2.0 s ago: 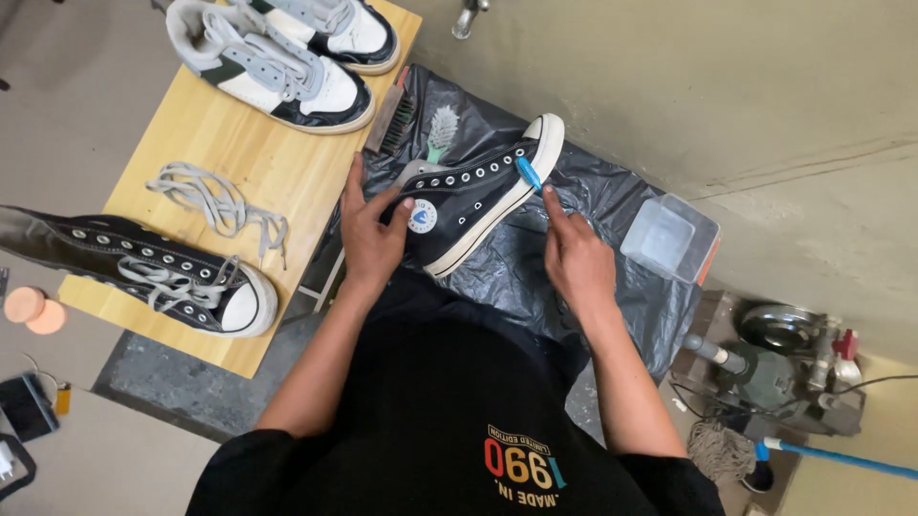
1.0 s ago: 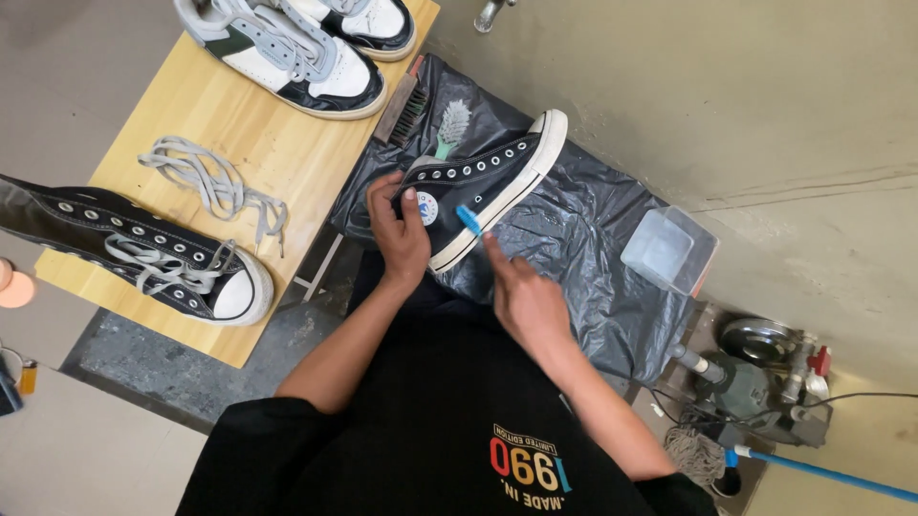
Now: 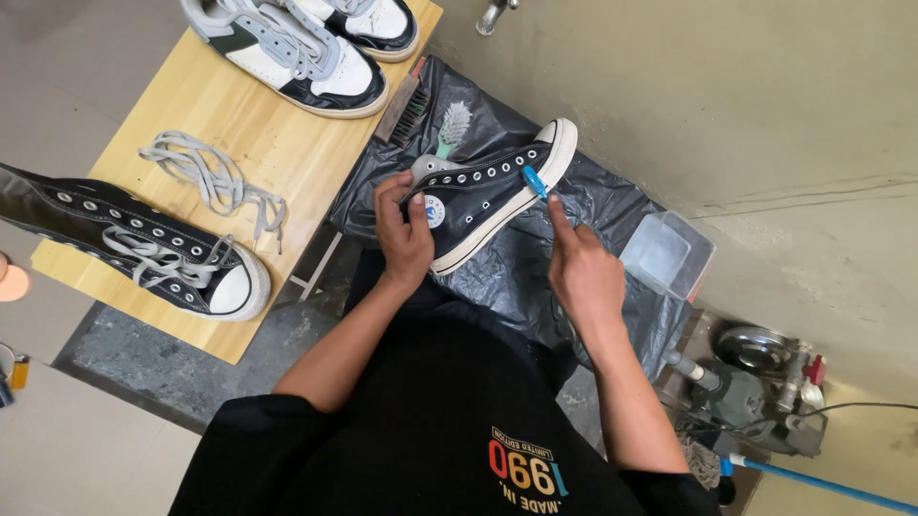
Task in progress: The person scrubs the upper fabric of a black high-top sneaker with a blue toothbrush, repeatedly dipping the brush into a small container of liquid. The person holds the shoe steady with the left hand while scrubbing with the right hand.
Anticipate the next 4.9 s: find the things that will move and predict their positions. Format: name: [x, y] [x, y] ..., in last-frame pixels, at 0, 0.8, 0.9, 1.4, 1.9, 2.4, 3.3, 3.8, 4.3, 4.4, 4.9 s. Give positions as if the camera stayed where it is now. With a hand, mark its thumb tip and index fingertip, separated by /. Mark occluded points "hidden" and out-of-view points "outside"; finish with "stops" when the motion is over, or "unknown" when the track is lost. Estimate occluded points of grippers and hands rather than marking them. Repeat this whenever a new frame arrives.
blue toothbrush: [545, 196] [484, 241] [484, 240] [489, 242] [519, 227] [522, 224] [531, 208] [507, 235] [485, 244] [518, 220] [490, 237]
right hand: [563, 240]/[551, 197] [506, 288]/[488, 246] [506, 287]/[483, 249] [514, 294]/[493, 248] [536, 278]/[523, 233] [538, 275]/[524, 232] [547, 254]/[533, 215] [530, 270]/[509, 242] [505, 288]/[488, 253] [538, 268]/[522, 229] [506, 281]/[489, 246]

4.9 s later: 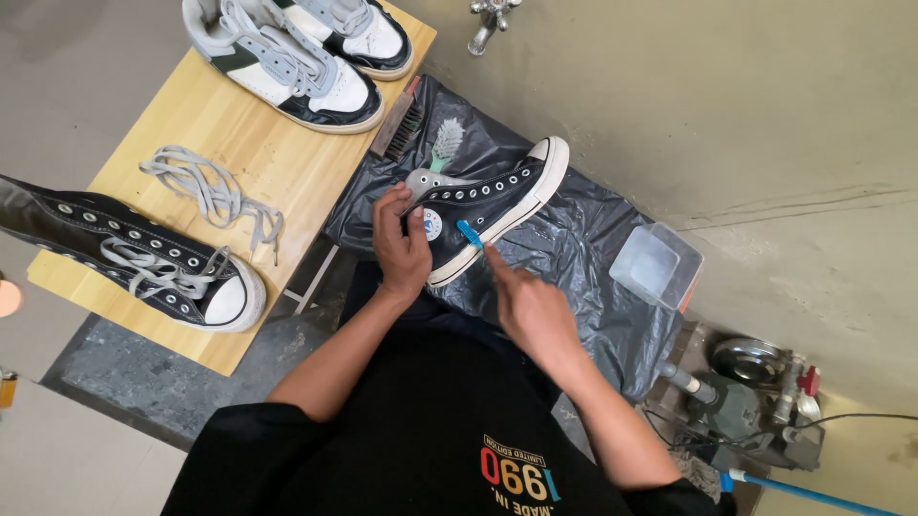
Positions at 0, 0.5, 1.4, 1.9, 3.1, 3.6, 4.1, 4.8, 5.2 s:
blue toothbrush: [482, 247] [490, 234] [533, 208] [513, 221] [464, 271] [464, 267] [506, 236] [469, 260] [542, 214]
left hand: [418, 206]/[414, 208] [420, 209]/[417, 211] [417, 207]/[414, 211] [421, 207]/[417, 211] [425, 205]/[416, 220] [423, 212]/[413, 226] stops
right hand: [499, 289]/[481, 255] [500, 275]/[488, 237] [545, 249]/[536, 209] [524, 263]/[509, 224] [480, 306]/[464, 270] [481, 306]/[464, 271] [518, 278]/[506, 243] [483, 303]/[468, 265] [553, 255]/[546, 214]

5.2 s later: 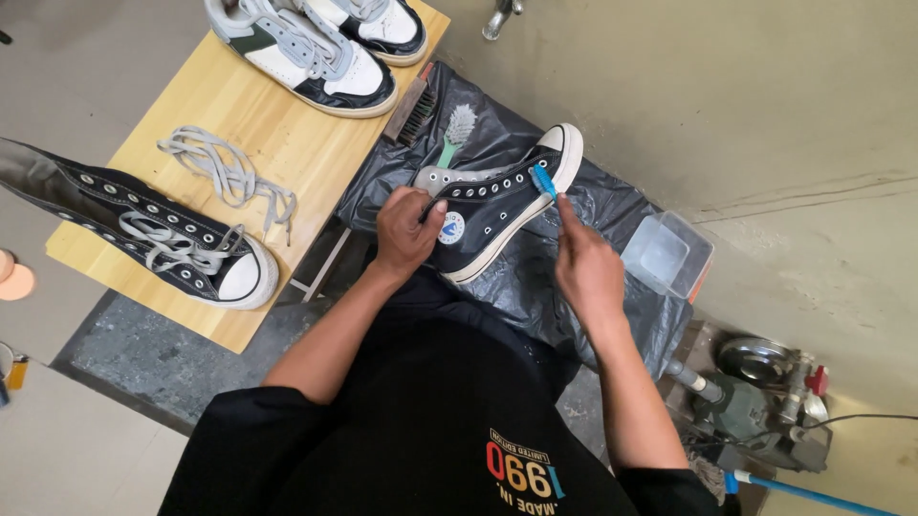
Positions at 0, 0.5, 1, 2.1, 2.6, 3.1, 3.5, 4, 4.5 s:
blue toothbrush: [555, 196] [484, 249] [481, 255] [540, 196] [550, 191] [483, 234] [482, 235] [489, 239] [574, 173]
left hand: [442, 201]/[432, 212] [438, 199]/[429, 209] [441, 200]/[431, 208] [443, 195]/[433, 201] [441, 192]/[431, 201] [433, 184]/[422, 193] [475, 276]/[394, 195] [475, 288]/[420, 194] [457, 257]/[446, 205]
right hand: [565, 238]/[558, 197] [500, 285]/[484, 258] [499, 295]/[483, 257] [548, 240]/[539, 199] [560, 236]/[552, 195] [497, 274]/[484, 237] [496, 273]/[483, 236] [505, 274]/[490, 242] [587, 209]/[576, 173]

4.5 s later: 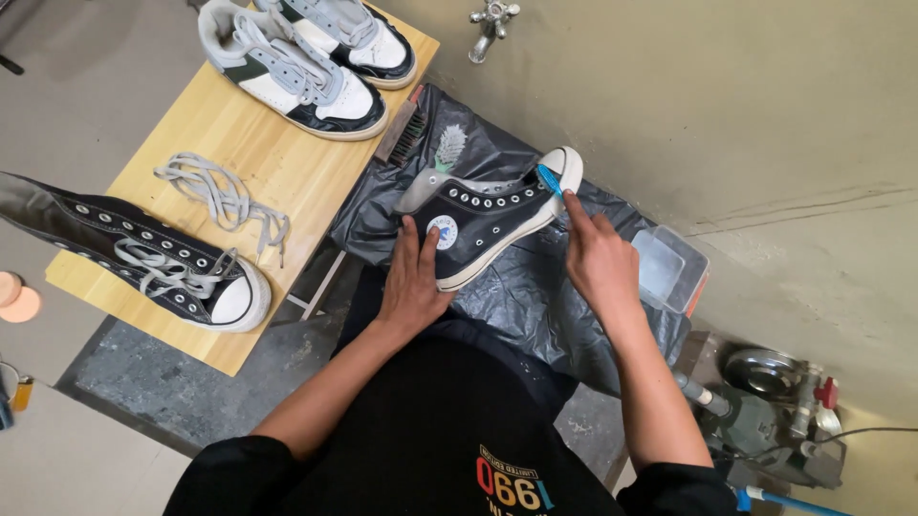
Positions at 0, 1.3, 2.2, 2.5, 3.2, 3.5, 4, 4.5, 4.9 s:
unlaced black high-top sneaker: [491, 215] [526, 222] [522, 219] stops
blue toothbrush: [562, 193] [537, 251] [505, 252] [553, 251] [530, 259] [546, 256] [539, 257] [521, 259] [521, 250]
left hand: [451, 276]/[437, 226] [480, 230]/[460, 205] [468, 238]/[458, 211] [469, 238]/[458, 212] [467, 238]/[457, 212] stops
right hand: [577, 229]/[565, 193] [533, 292]/[536, 254] [507, 285]/[505, 247] [552, 291]/[552, 255] [529, 298]/[527, 263] [546, 291]/[546, 257] [544, 294]/[539, 261] [529, 298]/[520, 266] [522, 294]/[520, 255]

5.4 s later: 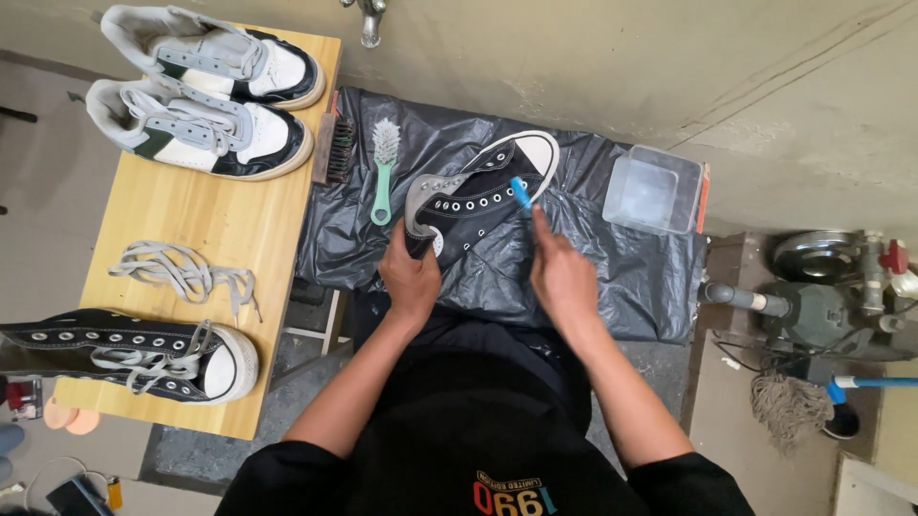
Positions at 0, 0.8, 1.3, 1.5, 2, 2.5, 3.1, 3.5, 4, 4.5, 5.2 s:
blue toothbrush: [531, 208] [465, 261] [478, 258] [482, 255] [485, 253] [543, 208] [536, 213] [495, 259] [542, 227] [471, 284] [525, 249]
left hand: [429, 237]/[409, 213] [424, 233]/[409, 211] [427, 233]/[408, 212] [425, 236]/[406, 215] [428, 232]/[409, 213] [429, 233]/[410, 213] [429, 230]/[411, 214] [438, 230]/[423, 221] [406, 203]/[415, 232] [408, 210]/[417, 234] [459, 294]/[412, 233]
right hand: [540, 251]/[531, 210] [485, 299]/[465, 265] [494, 297]/[479, 260] [501, 289]/[482, 254] [502, 288]/[487, 258] [560, 245]/[545, 210] [552, 248]/[536, 215] [514, 286]/[503, 253] [557, 248]/[553, 240] [491, 302]/[488, 302] [538, 272]/[535, 266]

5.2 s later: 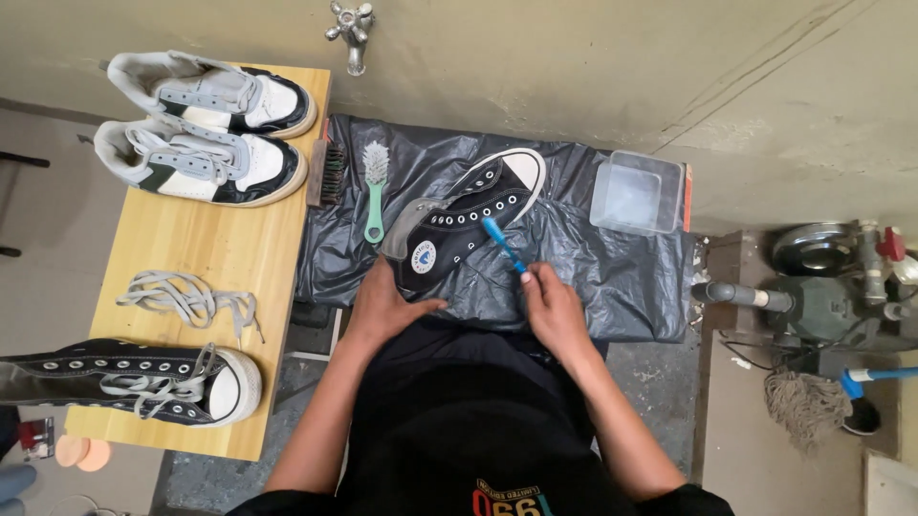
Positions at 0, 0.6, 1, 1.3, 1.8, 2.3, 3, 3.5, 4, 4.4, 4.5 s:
unlaced black high-top sneaker: [460, 219] [459, 215] [464, 220] [464, 217] [463, 218] [464, 216] [463, 218] [465, 219] [442, 200] stops
blue toothbrush: [512, 255] [532, 229] [467, 289] [536, 230] [478, 274] [515, 238] [611, 200] [647, 208] [555, 234] [450, 282] [469, 271]
left hand: [449, 301]/[402, 246] [437, 285]/[400, 266] [452, 293]/[410, 245] [450, 287]/[408, 244] [451, 283]/[410, 244] [450, 282]/[409, 245] [452, 283]/[409, 247] [452, 283]/[410, 247] [441, 278]/[400, 248] stops
right hand: [526, 277]/[524, 271] [546, 245]/[544, 240] [492, 306]/[488, 298] [551, 249]/[552, 243] [497, 290]/[495, 281] [527, 259]/[527, 254] [620, 231]/[622, 229] [663, 225]/[666, 225] [579, 258]/[575, 252] [478, 293]/[475, 285] [489, 284]/[486, 278]

